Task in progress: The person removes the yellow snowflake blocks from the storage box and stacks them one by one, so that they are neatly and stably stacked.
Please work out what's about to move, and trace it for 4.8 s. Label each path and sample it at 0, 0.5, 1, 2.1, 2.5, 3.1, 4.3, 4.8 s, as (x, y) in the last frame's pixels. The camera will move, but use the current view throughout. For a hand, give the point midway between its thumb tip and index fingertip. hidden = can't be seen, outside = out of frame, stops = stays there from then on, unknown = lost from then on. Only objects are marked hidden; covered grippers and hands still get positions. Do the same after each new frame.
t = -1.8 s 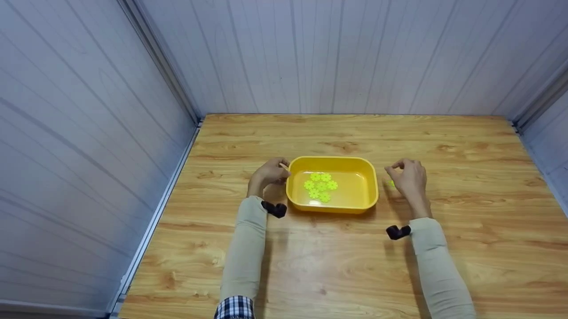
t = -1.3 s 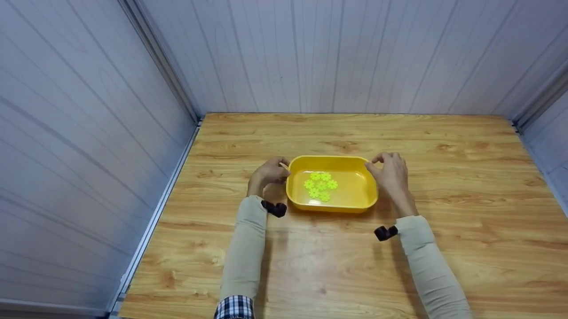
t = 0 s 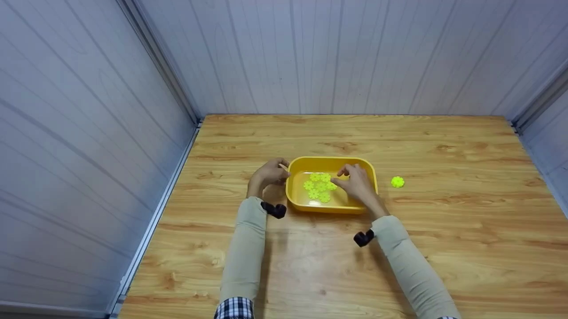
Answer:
yellow snowflake block: (331, 186) (331, 186) (331, 186) (333, 185) (332, 187) (333, 181) (359, 164) (371, 163)
right hand: (332, 177) (330, 180) (330, 183) (332, 184) (331, 182) (335, 176) (361, 160) (374, 160)

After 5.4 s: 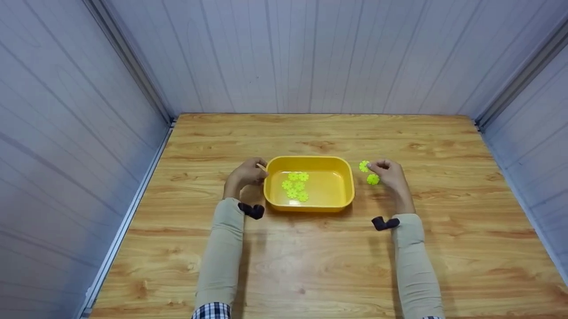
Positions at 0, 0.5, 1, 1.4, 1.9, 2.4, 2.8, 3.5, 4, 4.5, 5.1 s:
yellow snowflake block: (365, 167) (372, 174) stops
right hand: (366, 164) (375, 171) (376, 174) (375, 176) (376, 176) (377, 170) (375, 166) (360, 159) (348, 158) (330, 162) (312, 173)

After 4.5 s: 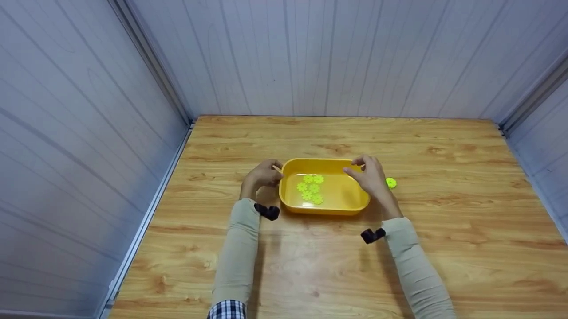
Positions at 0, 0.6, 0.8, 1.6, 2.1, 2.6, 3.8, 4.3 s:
yellow snowflake block: (318, 198) (318, 198) (318, 198) (318, 198) (318, 198) (317, 198) (329, 180) (341, 173)
right hand: (345, 165) (327, 176) (324, 179) (316, 195) (316, 198) (316, 194) (332, 175) (344, 169)

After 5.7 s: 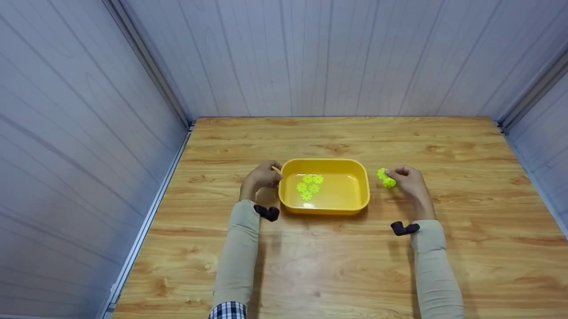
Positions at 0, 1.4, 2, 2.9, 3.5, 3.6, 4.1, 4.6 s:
right hand: (384, 170) (392, 178) (392, 175) (378, 163) (358, 161) (355, 161) (336, 167) (321, 174)

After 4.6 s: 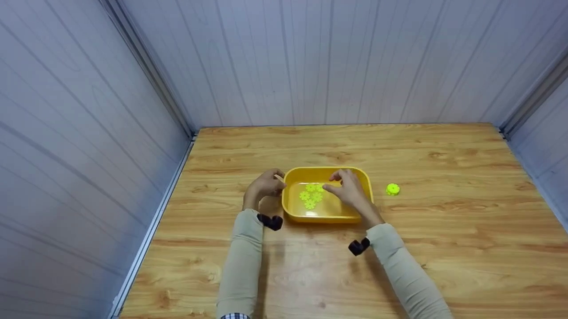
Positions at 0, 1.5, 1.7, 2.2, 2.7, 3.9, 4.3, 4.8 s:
yellow snowflake block: (311, 205) (311, 205) (311, 205) (311, 205) (311, 204) (313, 197) (317, 194) (322, 187)
right hand: (324, 182) (308, 203) (308, 204) (308, 204) (310, 205) (314, 192) (319, 188) (326, 183)

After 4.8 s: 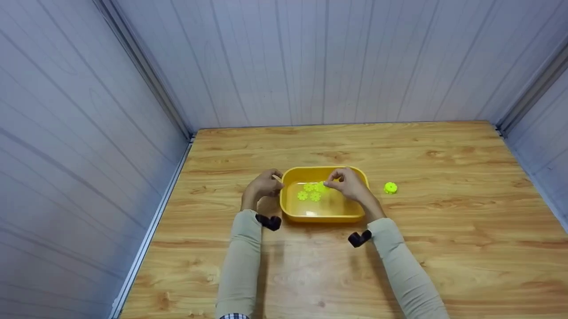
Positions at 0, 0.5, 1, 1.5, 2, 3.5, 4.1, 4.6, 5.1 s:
yellow snowflake block: (320, 187) (333, 180) (349, 172) (365, 170) (381, 175) (391, 186) stops
right hand: (324, 182) (334, 176) (351, 168) (369, 165) (384, 171) (394, 183) (395, 181) (390, 175) (376, 170)

